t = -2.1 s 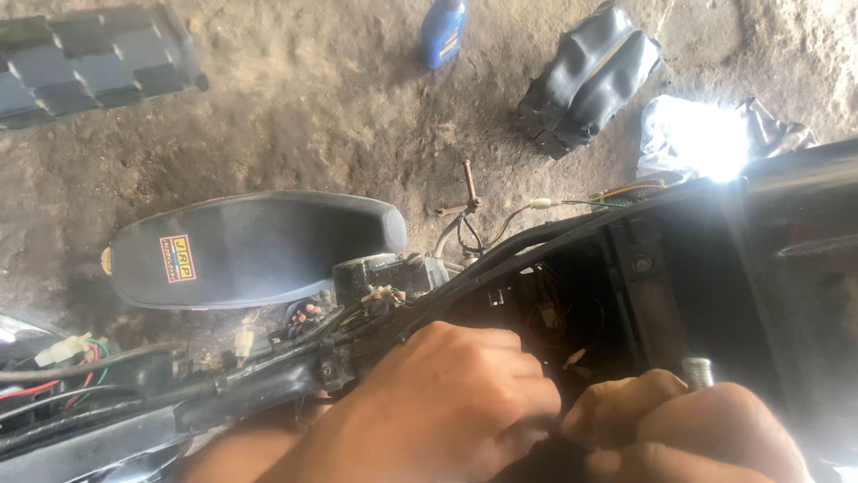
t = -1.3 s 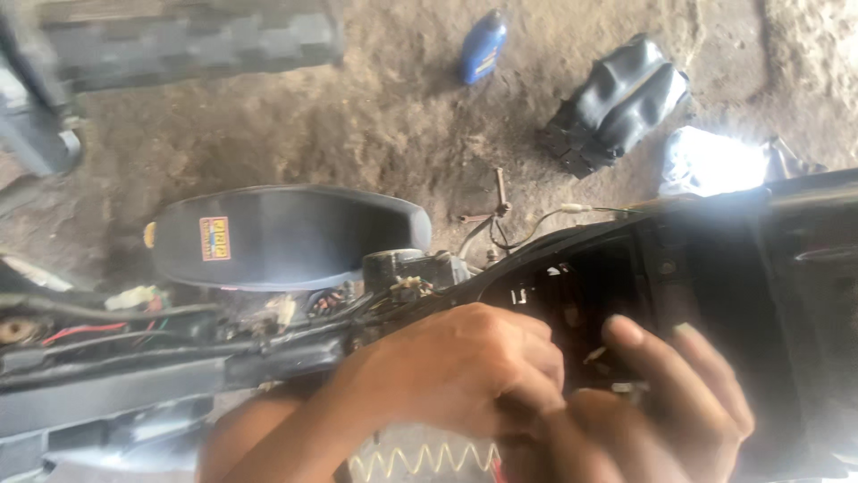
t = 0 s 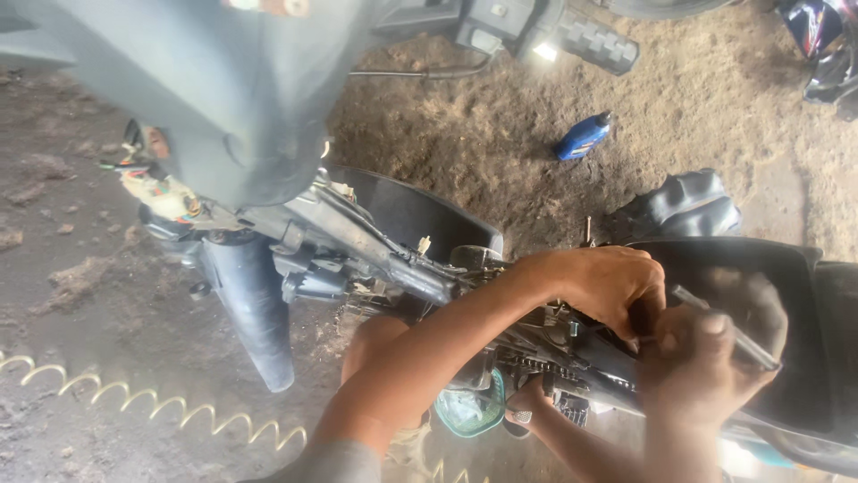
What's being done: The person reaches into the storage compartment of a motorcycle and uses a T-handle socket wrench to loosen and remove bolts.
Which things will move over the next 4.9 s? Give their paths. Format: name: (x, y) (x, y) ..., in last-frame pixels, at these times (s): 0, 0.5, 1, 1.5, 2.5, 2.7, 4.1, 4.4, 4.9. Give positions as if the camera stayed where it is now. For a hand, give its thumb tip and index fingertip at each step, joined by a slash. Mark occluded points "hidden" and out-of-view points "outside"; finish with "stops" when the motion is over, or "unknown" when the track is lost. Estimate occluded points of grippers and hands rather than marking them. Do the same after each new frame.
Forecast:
metal T-handle socket wrench: (717, 326) (674, 337) (682, 333) (705, 328) (691, 328) (720, 340) (694, 262) (730, 347) (692, 307)
left hand: (636, 344)/(648, 351) (645, 361)/(651, 357) (652, 364)/(655, 355) (651, 357)/(662, 343) (658, 362)/(670, 346) (668, 372)/(671, 355) (662, 366)/(653, 335) (670, 375)/(663, 356) (666, 371)/(631, 338)
right hand: (725, 318)/(736, 305) (725, 299)/(727, 291) (704, 290)/(716, 303) (705, 269)/(715, 275) (692, 294)/(720, 255) (784, 421)/(732, 315) (685, 308)/(696, 241) (827, 369)/(757, 304) (706, 307)/(719, 312)

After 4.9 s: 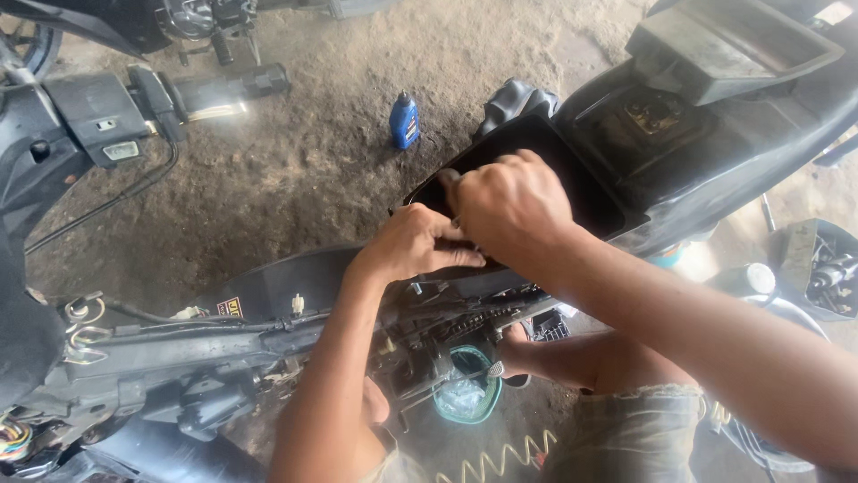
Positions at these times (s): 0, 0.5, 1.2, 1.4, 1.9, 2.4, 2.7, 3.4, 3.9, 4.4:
metal T-handle socket wrench: (456, 215) (422, 221) (457, 233) (455, 239) (451, 252) (431, 228) (452, 210) (463, 236) (472, 257) (481, 161)
left hand: (480, 271)/(450, 265) (461, 263)/(445, 260) (477, 264)/(472, 258) (476, 264)/(463, 258) (472, 265)/(436, 263) (470, 272)/(466, 248) (477, 277)/(465, 267) (465, 264)/(439, 255) (463, 226)/(467, 223) (526, 155)/(491, 124)
right hand: (450, 211)/(468, 206) (450, 217)/(460, 227) (457, 244)/(416, 205) (429, 262)/(454, 232) (447, 292)/(449, 237) (432, 246)/(436, 223) (447, 230)/(420, 183) (412, 257)/(444, 245) (473, 294)/(453, 233) (466, 216)/(477, 212)

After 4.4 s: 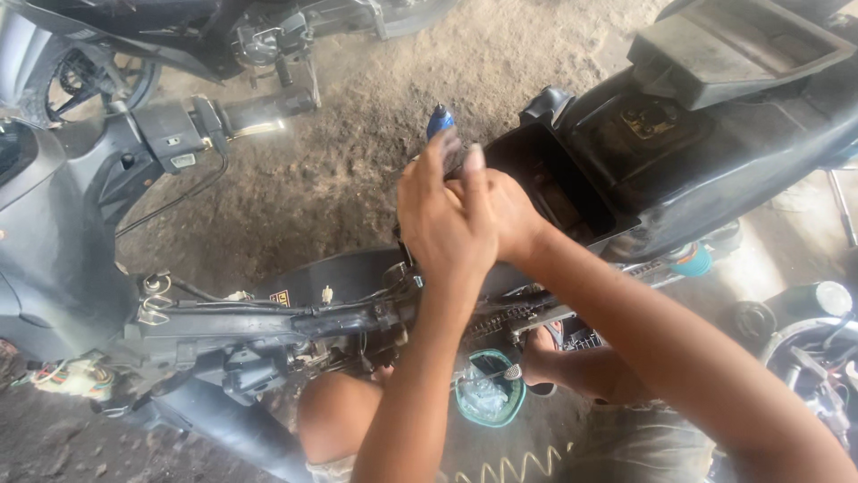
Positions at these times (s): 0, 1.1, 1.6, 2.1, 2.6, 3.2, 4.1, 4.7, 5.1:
metal T-handle socket wrench: (456, 164) (437, 225) (420, 208) (433, 189) (445, 173) (470, 220) (443, 210) (401, 231) (416, 253)
left hand: (477, 158)/(454, 132) (420, 123)/(445, 133) (389, 128)/(397, 105) (481, 139)/(437, 112) (484, 160)/(453, 132) (449, 164)/(465, 140) (419, 109)/(434, 79) (450, 257)/(451, 243) (452, 253)/(444, 271)
right hand: (452, 213)/(465, 210) (399, 235)/(403, 245) (439, 217)/(414, 190) (415, 193)/(413, 177) (444, 215)/(456, 219) (451, 237)/(484, 234) (427, 215)/(412, 214) (411, 278)/(437, 253) (411, 271)/(417, 228)

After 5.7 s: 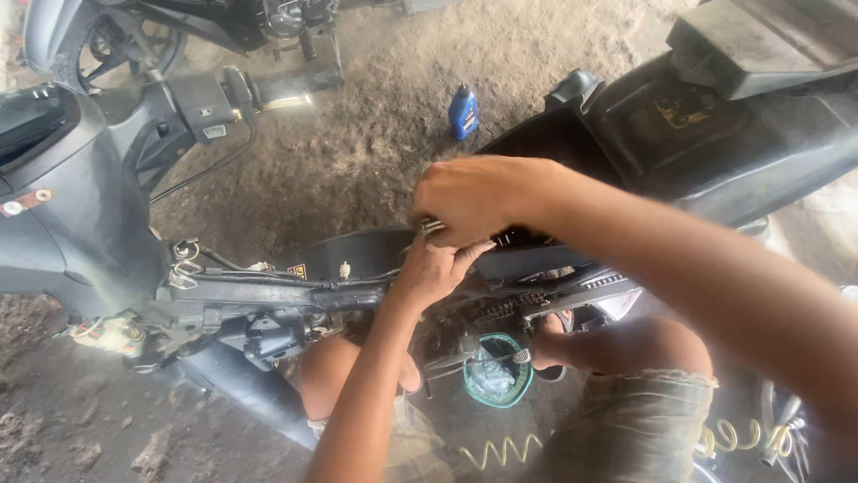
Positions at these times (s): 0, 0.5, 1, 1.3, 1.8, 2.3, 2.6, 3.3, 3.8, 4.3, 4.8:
metal T-handle socket wrench: (432, 227) (431, 187) (422, 212) (435, 195) (423, 217) (420, 217) (440, 192) (440, 199) (440, 200) (449, 208) (458, 216)
left hand: (480, 236)/(473, 244) (486, 234)/(467, 251) (474, 237)/(479, 239) (467, 243)/(472, 240) (457, 256)/(447, 275) (478, 242)/(474, 240) (461, 246)/(472, 247) (473, 175)/(435, 171) (468, 194)/(432, 202) (537, 202)/(482, 214) (528, 222)/(489, 249)
right hand: (430, 238)/(437, 225) (416, 207)/(409, 177) (436, 246)/(454, 219) (457, 198)/(464, 200) (450, 215)/(438, 195) (420, 218)/(392, 186) (430, 210)/(424, 183) (462, 235)/(461, 241) (476, 239)/(484, 258) (469, 253)/(492, 260) (490, 240)/(497, 263)

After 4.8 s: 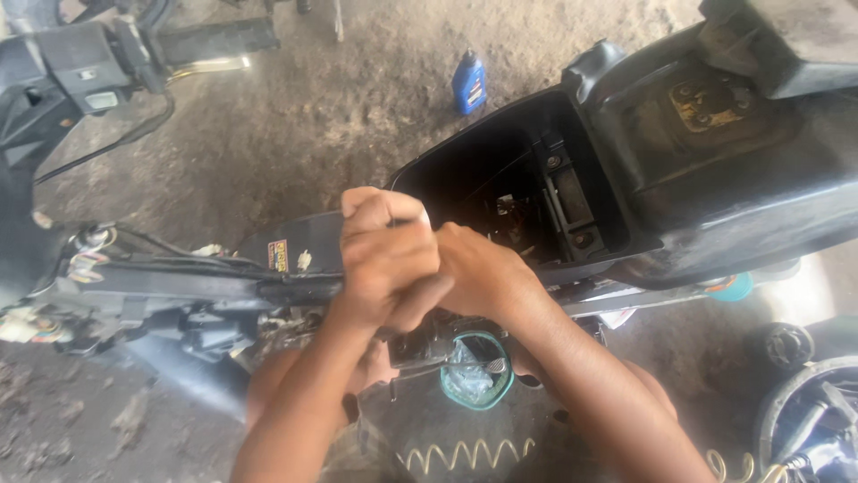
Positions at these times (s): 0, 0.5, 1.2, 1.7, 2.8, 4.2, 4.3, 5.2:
metal T-handle socket wrench: (391, 234) (398, 249) (402, 269) hidden (395, 254) (395, 244) (397, 242) (406, 224)
left hand: (455, 265)/(416, 285) (372, 231)/(392, 166) (398, 194)/(417, 180) (422, 210)/(410, 240) (395, 172)/(377, 234) (464, 172)/(434, 193) (468, 212)/(401, 201) (328, 202)/(363, 260)
right hand: (438, 262)/(443, 291) (445, 269)/(445, 293) (430, 255)/(439, 274) (417, 261)/(431, 283) (417, 261)/(436, 267) (411, 255)/(439, 275) (426, 259)/(442, 279) (426, 255)/(447, 272)

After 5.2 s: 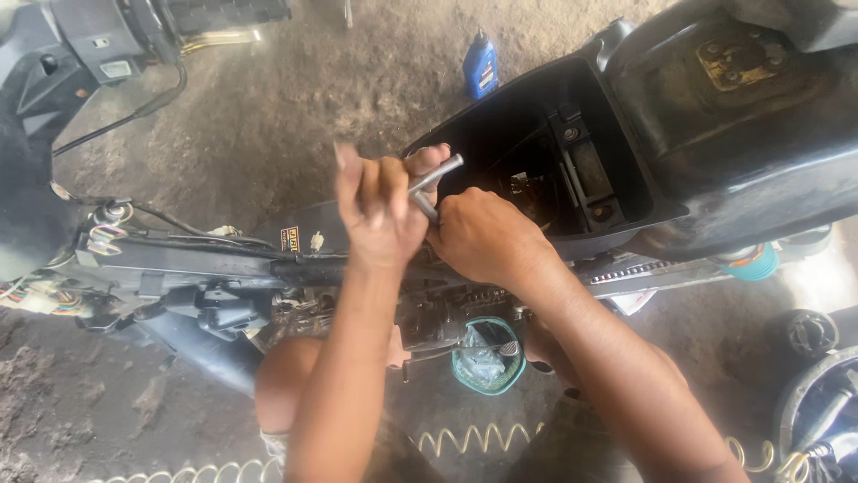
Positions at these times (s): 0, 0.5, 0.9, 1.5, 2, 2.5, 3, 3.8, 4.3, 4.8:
metal T-handle socket wrench: (421, 192) (416, 211) (420, 204) (427, 193) (421, 205) (437, 207) (453, 208) (420, 199) (451, 193) hidden
left hand: (343, 162)/(378, 225) (468, 126)/(434, 182) (446, 158)/(414, 203) (392, 167)/(442, 208) (444, 119)/(444, 156) (504, 182)/(425, 189) (481, 205)/(458, 229) (428, 104)/(450, 146) (453, 174)/(449, 160) (509, 204)/(471, 200)
right hand: (440, 226)/(461, 245) (435, 229)/(455, 247) (429, 222)/(459, 250) (438, 219)/(456, 239) (439, 226)/(453, 244) (427, 219)/(449, 231) (445, 223)/(455, 236) (441, 224)/(453, 231) (430, 219)/(454, 238) (429, 214)/(434, 210)

